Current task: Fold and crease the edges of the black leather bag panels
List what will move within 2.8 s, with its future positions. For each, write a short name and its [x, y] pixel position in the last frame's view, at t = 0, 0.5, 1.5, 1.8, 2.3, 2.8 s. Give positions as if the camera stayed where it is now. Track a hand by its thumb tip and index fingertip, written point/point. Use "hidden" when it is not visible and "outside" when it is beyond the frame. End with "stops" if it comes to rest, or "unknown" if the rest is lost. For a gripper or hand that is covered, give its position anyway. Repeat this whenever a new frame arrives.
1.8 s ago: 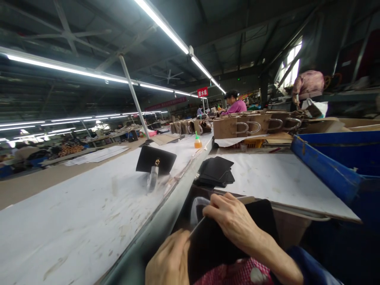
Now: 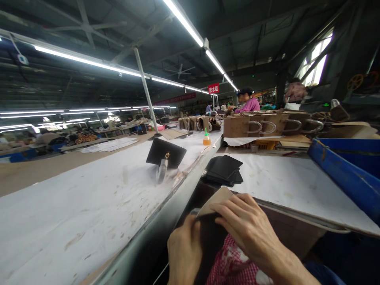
black leather bag panel with wrapped handle and lining: [209, 236] [219, 236] [224, 248] [224, 248] [227, 249] [225, 258]
left hand: [195, 220]/[199, 221] [194, 234]/[203, 219] [206, 234]/[214, 218] [204, 234]/[212, 222] [208, 234]/[216, 227] [198, 230]/[198, 230]
right hand: [216, 214]/[212, 210] [230, 195]/[233, 201] [223, 214]/[229, 224] [226, 213]/[235, 221] [228, 213]/[239, 226] [227, 224]/[220, 232]

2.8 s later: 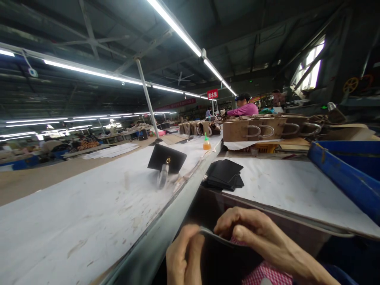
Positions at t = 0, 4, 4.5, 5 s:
black leather bag panel with wrapped handle and lining: [224, 260] [214, 230] [219, 230] [216, 239]
right hand: [225, 226]/[219, 235] [237, 188]/[244, 210] [243, 180]/[235, 198] [214, 213]/[220, 221]

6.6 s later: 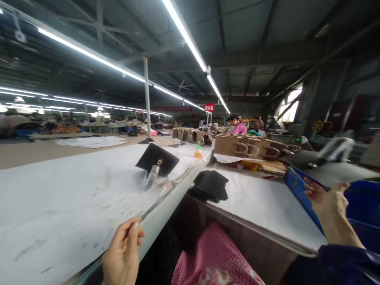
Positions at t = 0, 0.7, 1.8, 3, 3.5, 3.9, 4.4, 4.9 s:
black bag panel with wrapped handle and beige back: [157, 161] [145, 177] [125, 206] [123, 205] [144, 226] [223, 254] [219, 258] [223, 262]
black leather lining sheet: [211, 183] [211, 183] [216, 185] [227, 202] [242, 221] [234, 257] [229, 261] [231, 264]
left hand: [138, 224]/[137, 223] [123, 224]/[115, 216] [108, 234]/[102, 229] [111, 230]/[101, 226] [127, 239]/[117, 230] [200, 245]/[197, 223] [195, 251]/[188, 222] [196, 259]/[195, 224]
right hand: [327, 168]/[296, 170] [147, 202]/[139, 196] [221, 201]/[223, 201] [215, 205]/[212, 195] [239, 195]/[238, 197] [224, 229]/[215, 224] [216, 238]/[203, 231] [217, 240]/[202, 231]

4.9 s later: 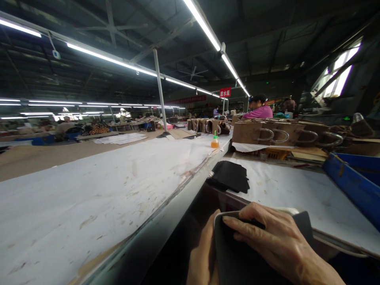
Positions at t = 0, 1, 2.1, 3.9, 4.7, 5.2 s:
black bag panel with wrapped handle and beige back: [246, 249] [244, 257] [244, 262] [233, 244] [223, 243] [202, 218]
black leather lining sheet: [256, 253] [253, 259] [250, 265] [241, 249] [233, 251] [205, 230]
left hand: [218, 243]/[215, 211] [213, 234]/[215, 219] [210, 226]/[218, 222] [200, 228]/[207, 225] [198, 225]/[202, 212] [187, 213]/[186, 211]
right hand: [240, 228]/[223, 218] [235, 233]/[216, 222] [229, 243]/[215, 216] [232, 205]/[224, 209] [209, 220]/[212, 228] [237, 200]/[235, 199]

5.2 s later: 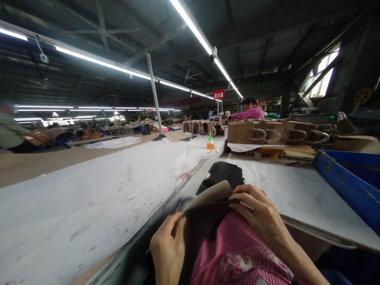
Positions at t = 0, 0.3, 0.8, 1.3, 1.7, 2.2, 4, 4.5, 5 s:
black bag panel with wrapped handle and beige back: [199, 222] [216, 232] [221, 239] [229, 244] [231, 244] [232, 247] [237, 255] [233, 259] [228, 268]
black leather lining sheet: [202, 234] [220, 240] [228, 244] [235, 249] [237, 249] [238, 251] [242, 258] [238, 262] [222, 267]
left hand: [184, 217]/[183, 215] [190, 228]/[193, 226] [193, 235]/[201, 229] [203, 239]/[212, 230] [209, 240]/[220, 231] [206, 238]/[217, 230] [214, 236]/[223, 235] [217, 227]/[226, 227] [207, 231]/[222, 257]
right hand: [232, 201]/[231, 200] [241, 199]/[244, 205] [244, 202]/[246, 208] [245, 207]/[247, 216] [242, 212]/[244, 224] [236, 213]/[240, 226] [243, 216]/[250, 231] [232, 227]/[234, 242] [228, 237]/[217, 238]

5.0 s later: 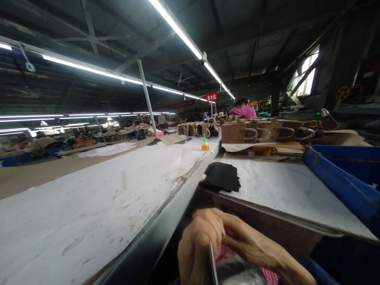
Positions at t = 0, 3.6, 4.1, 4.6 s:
left hand: [196, 231]/[211, 255] [229, 224]/[223, 214] unknown
right hand: [217, 235]/[209, 238] [286, 198]/[285, 194] [285, 200]/[287, 196] [286, 201]/[291, 197]

